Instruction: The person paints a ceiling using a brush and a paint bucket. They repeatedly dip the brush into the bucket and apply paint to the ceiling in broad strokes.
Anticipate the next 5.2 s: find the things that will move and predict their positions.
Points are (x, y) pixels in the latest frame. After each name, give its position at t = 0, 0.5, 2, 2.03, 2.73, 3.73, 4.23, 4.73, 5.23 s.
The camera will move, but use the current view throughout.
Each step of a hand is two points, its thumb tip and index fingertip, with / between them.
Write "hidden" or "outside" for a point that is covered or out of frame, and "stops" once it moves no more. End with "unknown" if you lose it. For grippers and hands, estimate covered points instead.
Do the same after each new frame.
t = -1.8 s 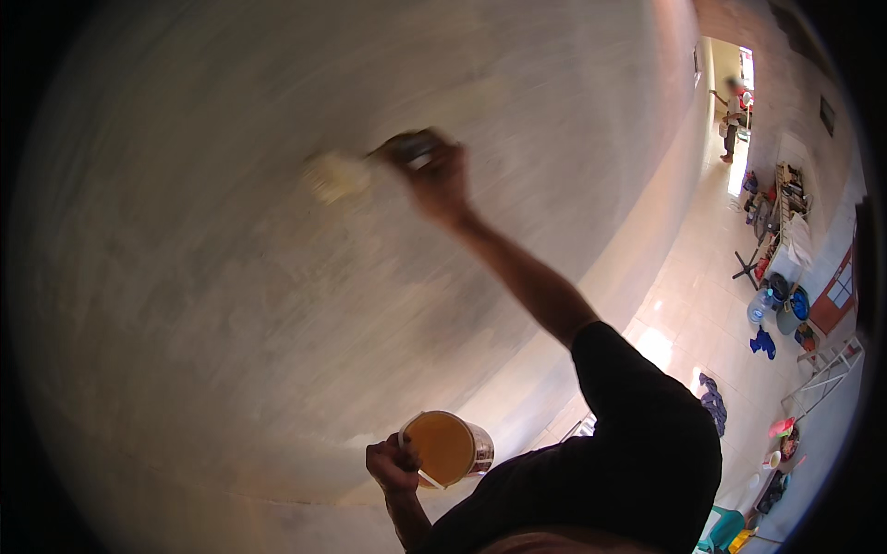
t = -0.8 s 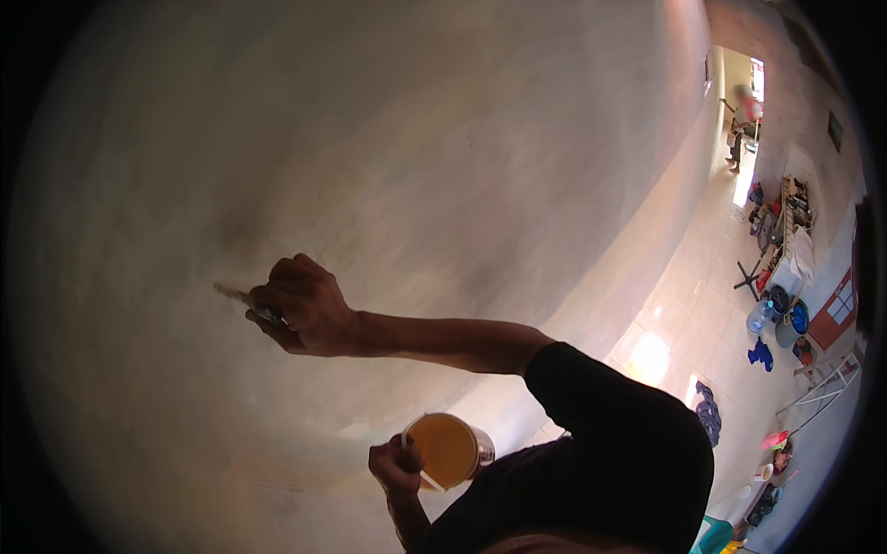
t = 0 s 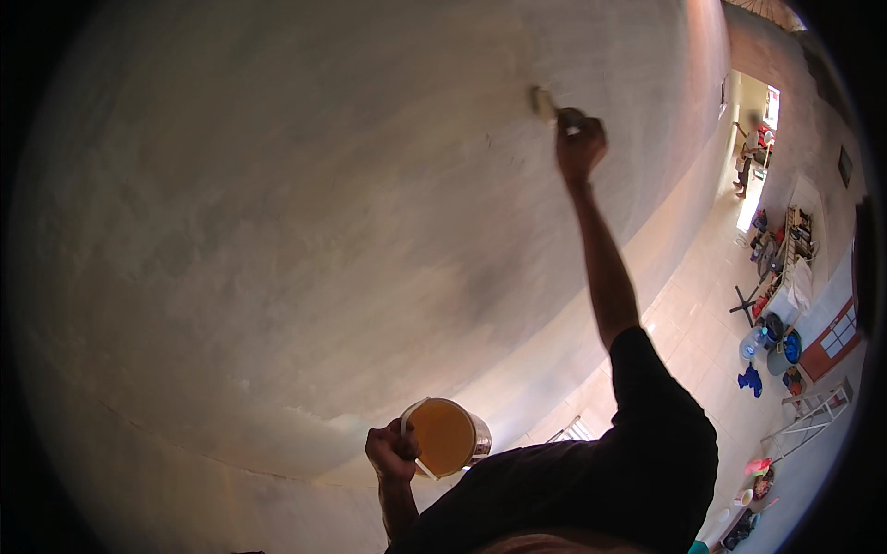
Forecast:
wide paintbrush: (557, 111) (327, 278) (453, 417) (453, 419) (458, 415) (454, 417) (455, 408) (453, 427) (456, 412)
left hand: (384, 428)/(408, 426) (381, 428)/(406, 427) (406, 419)/(428, 418) (406, 420)/(429, 417) (408, 420)/(435, 411) (404, 420)/(428, 413) (405, 423)/(428, 418) (407, 412)/(428, 408) (404, 421)/(427, 412)
right hand: (562, 113)/(567, 112) (334, 288)/(338, 277) (460, 419)/(459, 411) (460, 421)/(460, 412) (461, 418)/(455, 409) (460, 421)/(455, 411) (457, 416)/(459, 407) (451, 435)/(454, 418) (457, 419)/(457, 411)

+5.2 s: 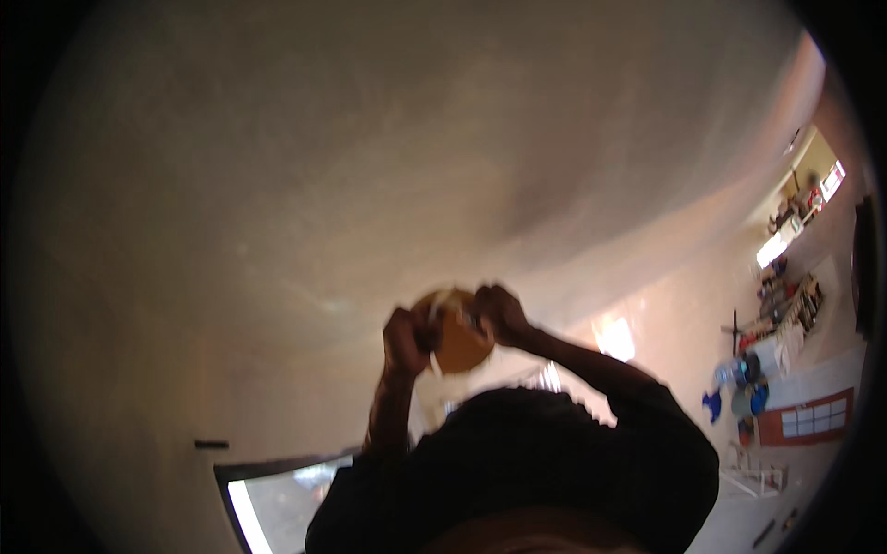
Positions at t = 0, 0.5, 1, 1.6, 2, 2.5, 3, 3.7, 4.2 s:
wide paintbrush: (468, 317) (464, 328) (498, 305) (615, 92) (680, 98) (378, 154) (690, 104) (434, 157) (693, 112)
left hand: (411, 312)/(439, 308) (414, 309)/(444, 309) (391, 314)/(421, 316) (381, 308)/(411, 314) (386, 315)/(414, 319) stops
right hand: (467, 324)/(469, 316) (465, 327)/(472, 316) (515, 297)/(514, 292) (646, 108)/(643, 105) (685, 101)/(687, 102) (394, 164)/(404, 151) (695, 108)/(697, 108) (446, 166)/(455, 158) (698, 113)/(701, 115)

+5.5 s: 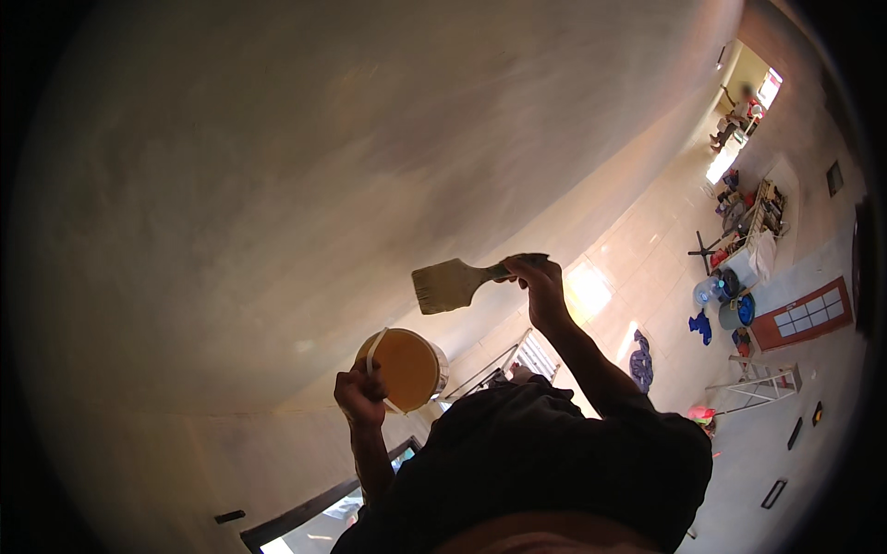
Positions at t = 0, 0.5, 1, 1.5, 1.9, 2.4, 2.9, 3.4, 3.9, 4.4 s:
wide paintbrush: (480, 276) (460, 304) (468, 306) (483, 304) (481, 305) (473, 309) (469, 313) (467, 318) (470, 310) (471, 304)
small paint bucket: (403, 370) (402, 371) (402, 368) (403, 366) (407, 363) (417, 359) (424, 359) (430, 360) stops
left hand: (351, 370)/(374, 363) (364, 368)/(381, 365) (372, 376)/(387, 371) (375, 379)/(390, 372) (382, 376)/(396, 370) (399, 373)/(409, 367) (410, 371)/(418, 364) (414, 368)/(423, 362) (416, 363)/(416, 352) (412, 361)/(412, 347)
right hand: (511, 263)/(504, 267) (491, 302)/(482, 304) (494, 301)/(488, 305) (508, 298)/(502, 302) (504, 297)/(498, 300) (493, 302)/(490, 305) (486, 305)/(483, 307) (487, 310)/(485, 312) (487, 296)/(485, 298) (490, 294)/(485, 296)

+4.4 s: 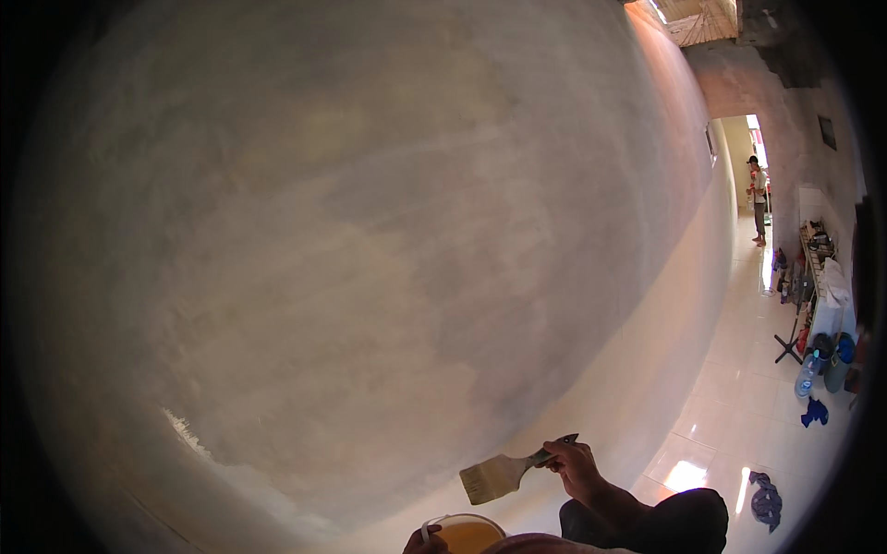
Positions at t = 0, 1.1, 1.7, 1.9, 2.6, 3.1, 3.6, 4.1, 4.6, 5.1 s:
wide paintbrush: (524, 464) (513, 504) (488, 542) (493, 544) (498, 545) (499, 545) (498, 536) (503, 549) (499, 535) (501, 535)
small paint bucket: (463, 537) outside outside outside (498, 553) (501, 553) (493, 552) stops
left hand: (430, 541)/(435, 527) (440, 538)/(461, 537) (443, 540)/(464, 536) (448, 539)/(469, 535) (454, 538)/(469, 536) (457, 540)/(476, 540) (455, 550)/(475, 548) (461, 535)/(481, 536) stops
right hand: (549, 445)/(544, 451) (524, 481)/(523, 479) (489, 550)/(489, 542) (493, 551)/(492, 544) (504, 550)/(499, 539) (502, 548)/(500, 539) (501, 542)/(499, 536) (505, 548)/(504, 543) (502, 540)/(496, 532) (502, 535)/(501, 528)

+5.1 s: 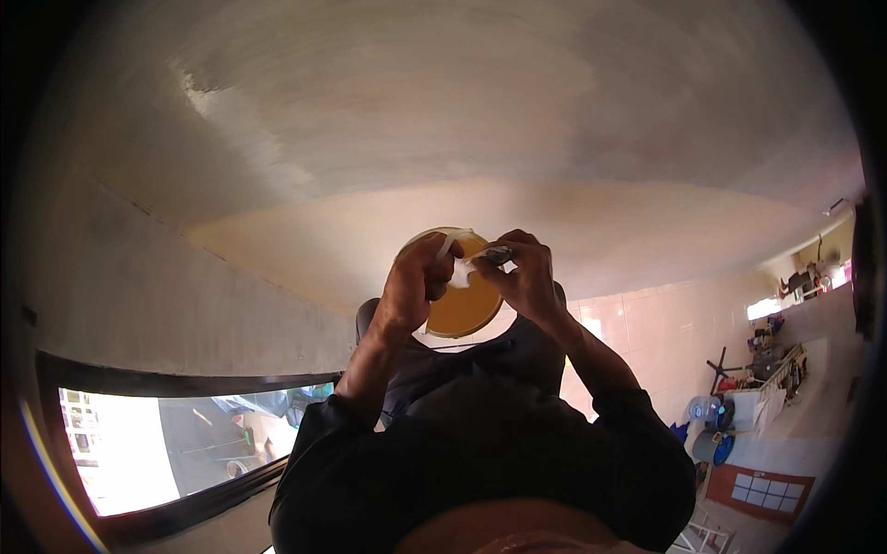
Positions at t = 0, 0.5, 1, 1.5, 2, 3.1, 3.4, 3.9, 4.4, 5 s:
wide paintbrush: (478, 263) (470, 288) (475, 269) (457, 289) (466, 276) (468, 276) (464, 299) (655, 163) hidden hidden
small paint bucket: (453, 285) (457, 288) (467, 302) (461, 306) (451, 306) (453, 302) (455, 305) (457, 305) (456, 311) (460, 305)
left hand: (432, 235)/(456, 253) (430, 238)/(456, 256) (425, 244)/(453, 266) (428, 240)/(450, 259) (419, 244)/(446, 264) (402, 253)/(442, 276) (404, 242)/(449, 266) (381, 241)/(430, 264) (375, 238)/(424, 260) (387, 238)/(432, 262)
right hand: (479, 265)/(484, 254) (473, 288)/(476, 277) (478, 282)/(484, 273) (462, 287)/(465, 273) (465, 280)/(472, 271) (467, 284)/(474, 276) (463, 299)/(472, 290) (684, 175)/(679, 169) unknown

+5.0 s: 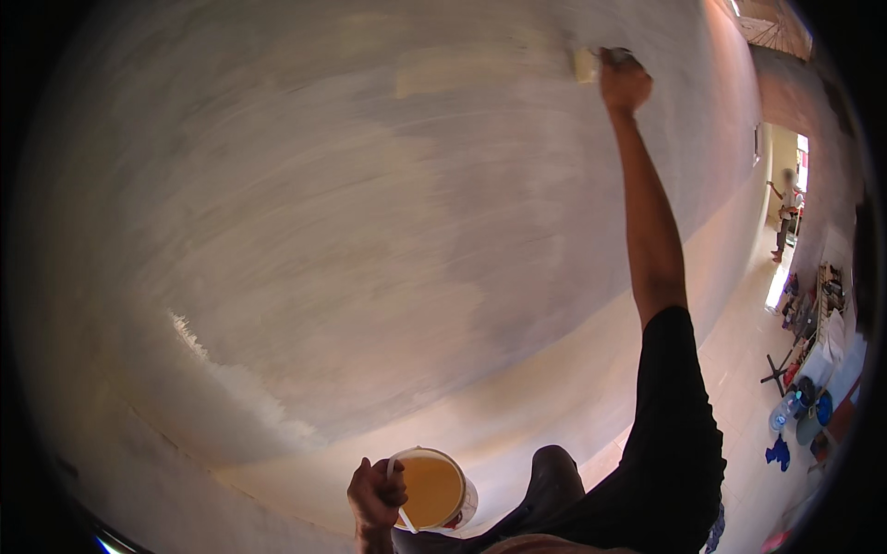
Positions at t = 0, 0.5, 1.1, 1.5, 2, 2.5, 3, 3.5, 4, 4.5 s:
wide paintbrush: (597, 61) (242, 98) (610, 81) (451, 108) (375, 120) (613, 84) (250, 102) (560, 42) (317, 69) (383, 71)
right hand: (598, 49)/(610, 59) (248, 102)/(262, 107) (614, 69)/(622, 81) (445, 104)/(449, 102) (385, 107)/(396, 121) (616, 73)/(623, 81) (259, 113)/(259, 111) (552, 30)/(562, 39) (323, 77)/(327, 74) (384, 56)/(402, 72)

